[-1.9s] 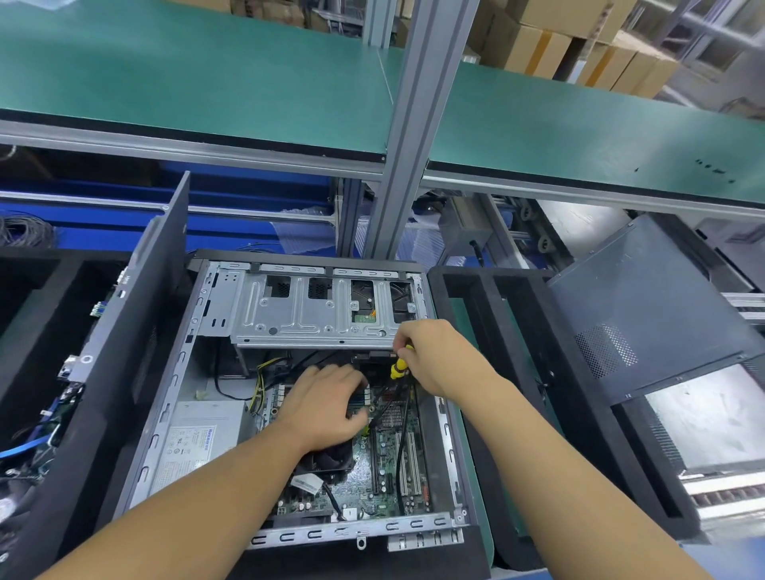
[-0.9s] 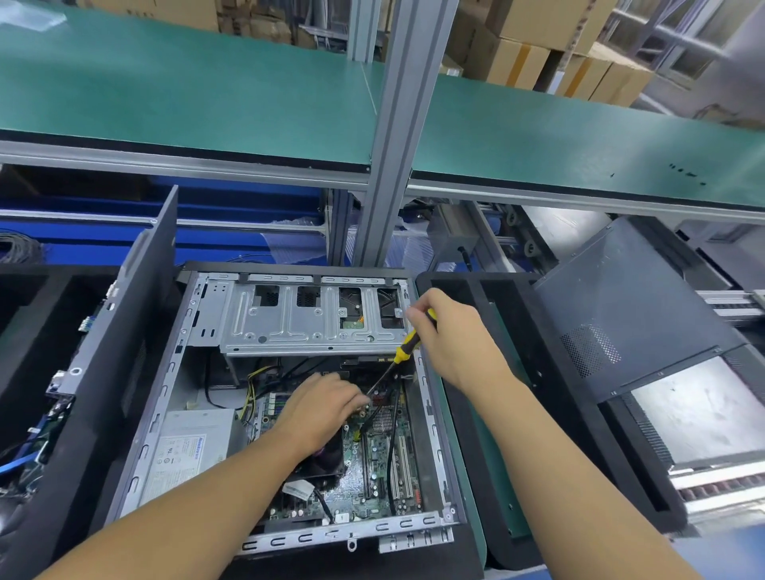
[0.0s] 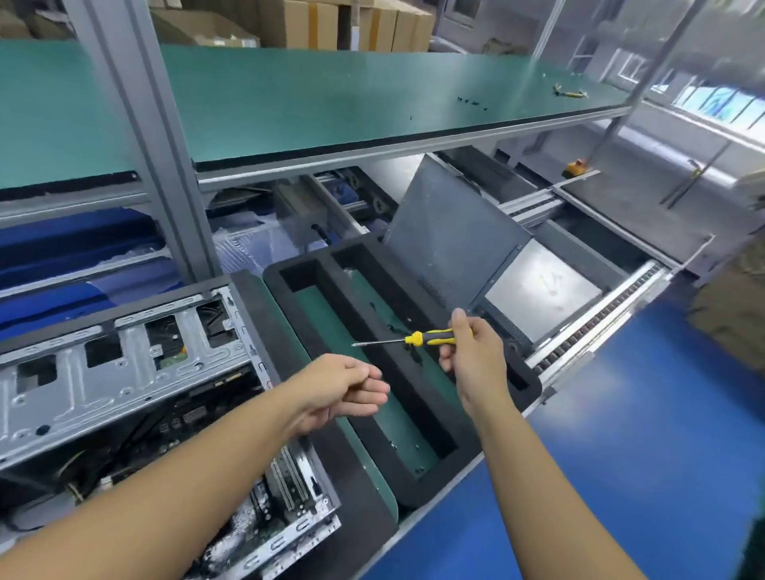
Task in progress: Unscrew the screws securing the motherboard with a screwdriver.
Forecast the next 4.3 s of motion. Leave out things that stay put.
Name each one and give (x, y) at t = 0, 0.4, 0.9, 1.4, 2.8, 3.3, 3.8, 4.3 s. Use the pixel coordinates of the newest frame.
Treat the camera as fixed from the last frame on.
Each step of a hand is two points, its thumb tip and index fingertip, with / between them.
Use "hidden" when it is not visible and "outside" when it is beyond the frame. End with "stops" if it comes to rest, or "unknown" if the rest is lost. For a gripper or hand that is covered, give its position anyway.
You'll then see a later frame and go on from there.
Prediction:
yellow and black screwdriver: (415, 340) (473, 361) (460, 350) (334, 318) (233, 480) (257, 502) (260, 511) (260, 513)
left hand: (366, 370)/(378, 379) (412, 397)/(424, 406) (393, 363)/(407, 373) (294, 351)/(303, 355) (220, 476)/(225, 475) (235, 548)/(234, 539) (242, 555)/(249, 529) (241, 554)/(250, 530)
right hand: (457, 310)/(445, 329) (520, 337)/(506, 349) (505, 324)/(491, 338) (376, 276)/(364, 302) (219, 469)/(225, 462) (253, 498)/(249, 490) (255, 504)/(254, 494) (256, 505)/(255, 497)

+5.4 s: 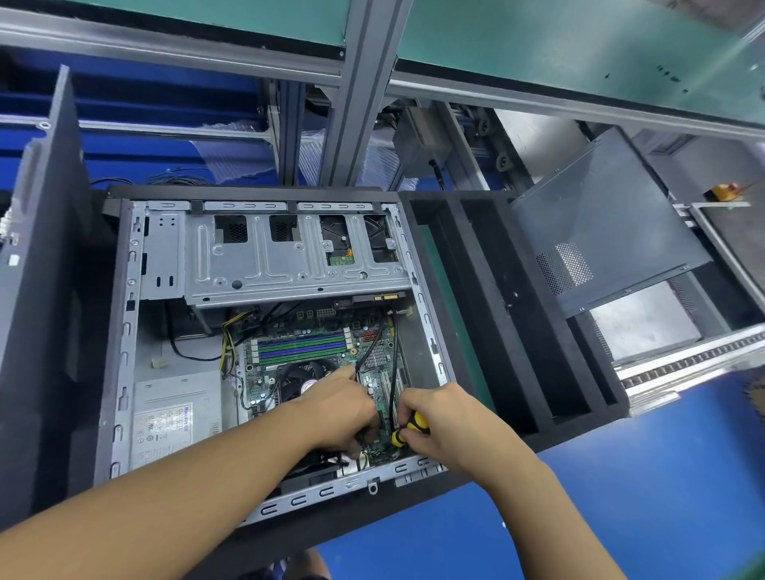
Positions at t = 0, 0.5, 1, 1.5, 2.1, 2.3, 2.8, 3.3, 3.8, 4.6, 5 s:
left hand: (358, 452)/(366, 429) (359, 451)/(366, 430) (359, 450)/(365, 430) (359, 448)/(364, 429) (361, 448)/(367, 430) (369, 430)/(378, 430) (379, 442)/(373, 428) (381, 439)/(367, 431) (381, 439)/(378, 432) (377, 438)/(375, 429) (382, 443)/(381, 432)
right hand: (402, 426)/(401, 421) (402, 424)/(401, 419) (403, 424)/(400, 417) (395, 427)/(402, 417) (393, 424)/(405, 414) (393, 424)/(408, 414) (395, 428)/(407, 416) (385, 433)/(407, 428) (396, 402)/(441, 418) (392, 422)/(440, 425) (399, 432)/(417, 422)

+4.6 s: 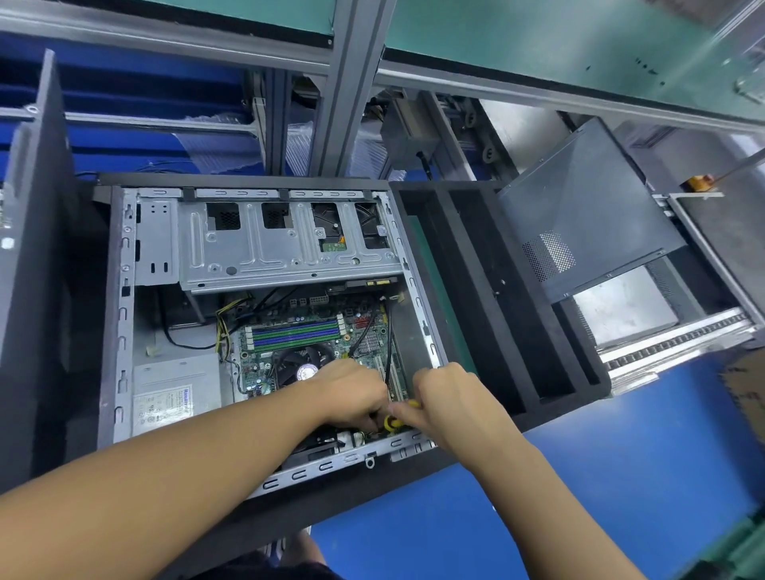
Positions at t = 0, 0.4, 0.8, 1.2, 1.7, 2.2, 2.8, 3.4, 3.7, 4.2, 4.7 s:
left hand: (372, 419)/(369, 411) (377, 424)/(376, 414) (377, 425)/(367, 413) (376, 424)/(365, 415) (377, 425)/(360, 406) (378, 424)/(372, 409) (384, 414)/(390, 402) (394, 428)/(395, 411) (393, 429)/(398, 417) (392, 428)/(396, 414) (396, 432)/(393, 407)
right hand: (387, 400)/(433, 402) (394, 410)/(411, 399) (395, 422)/(408, 398) (394, 404)/(423, 399) (382, 408)/(408, 390) (412, 414)/(400, 404) (405, 404)/(396, 397) (396, 400)/(408, 390) (401, 418)/(396, 402) (405, 405)/(413, 399) (392, 396)/(419, 400)

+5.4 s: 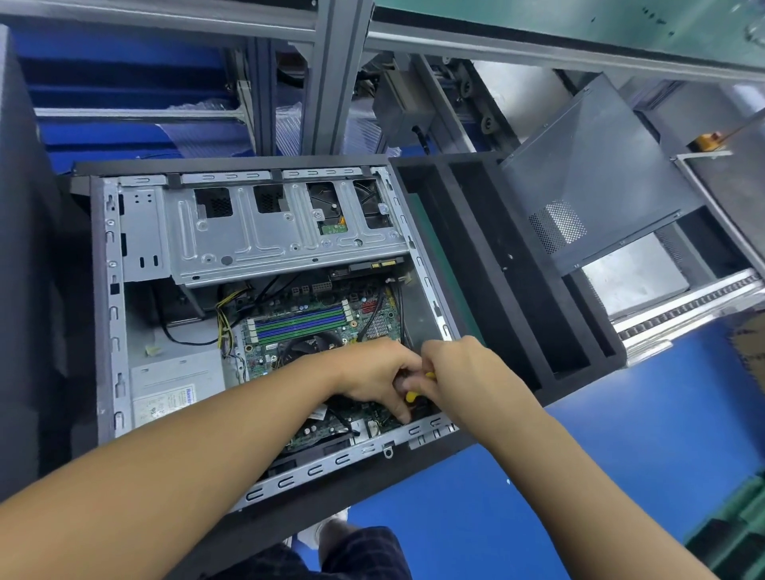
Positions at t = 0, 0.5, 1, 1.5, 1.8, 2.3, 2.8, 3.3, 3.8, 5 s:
left hand: (412, 419)/(414, 388) (411, 418)/(409, 404) (409, 418)/(404, 395) (408, 417)/(404, 393) (406, 412)/(406, 397) (409, 421)/(410, 393) (409, 421)/(403, 394) (410, 418)/(407, 392) stops
right hand: (402, 380)/(430, 372) (420, 400)/(412, 383) (412, 387)/(413, 379) (405, 381)/(441, 387) (420, 394)/(408, 380) (404, 383)/(415, 377) (403, 385)/(416, 375) (403, 384)/(413, 375) (402, 381)/(407, 373) (416, 377)/(414, 368)

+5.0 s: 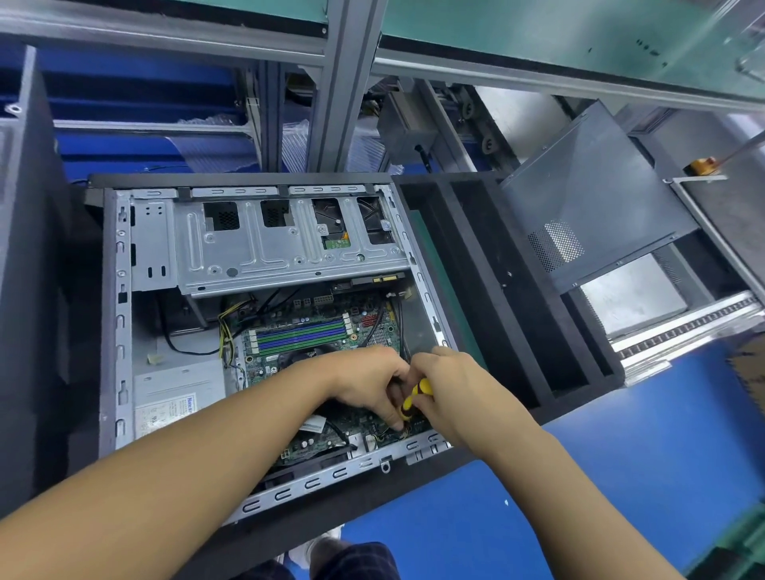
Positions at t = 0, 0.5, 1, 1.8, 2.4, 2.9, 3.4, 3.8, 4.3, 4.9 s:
yellow and black screwdriver: (411, 401) (409, 398) (407, 396) (413, 394) (414, 389) (413, 385) (406, 393) (408, 399) (419, 390) (431, 403)
left hand: (401, 425)/(406, 404) (405, 429)/(405, 404) (403, 426)/(397, 407) (407, 425)/(397, 402) (407, 424)/(404, 395) (409, 423)/(408, 393) (400, 420)/(392, 402) (380, 407)/(393, 397) (373, 414)/(381, 408) (378, 407)/(380, 410)
right hand: (415, 391)/(412, 383) (413, 390)/(410, 378) (408, 382)/(400, 380) (401, 384)/(398, 374) (397, 377)/(410, 371) (396, 381)/(402, 363) (406, 393)/(393, 376) (413, 373)/(411, 373) (432, 359)/(427, 364) (443, 371)/(435, 375)

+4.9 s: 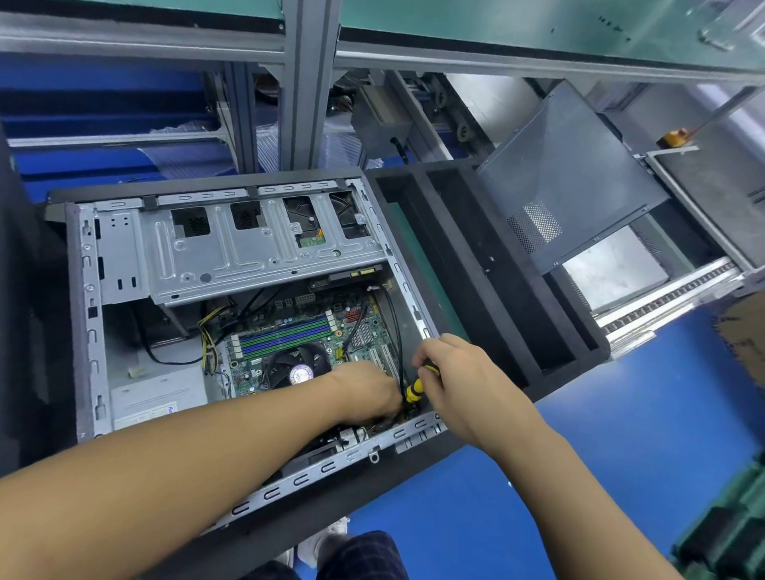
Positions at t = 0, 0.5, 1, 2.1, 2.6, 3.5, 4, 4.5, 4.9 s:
yellow and black screwdriver: (415, 390) (412, 378) (464, 304) (596, 300) (512, 259) (426, 343) (405, 361) (403, 384) (403, 385)
left hand: (368, 400)/(369, 403) (370, 409)/(368, 398) (393, 318)/(399, 316) (493, 336)/(508, 338) (492, 261)/(510, 282) (405, 388)/(394, 379) (360, 302)/(343, 299) (362, 341)/(344, 289) (349, 338)/(360, 311)
right hand: (424, 358)/(417, 363) (428, 349)/(420, 354) (489, 292)/(497, 294) (606, 316)/(606, 314) (539, 274)/(544, 266) (422, 318)/(433, 310) (390, 362)/(399, 349) (400, 384)/(401, 378) (399, 382)/(395, 379)

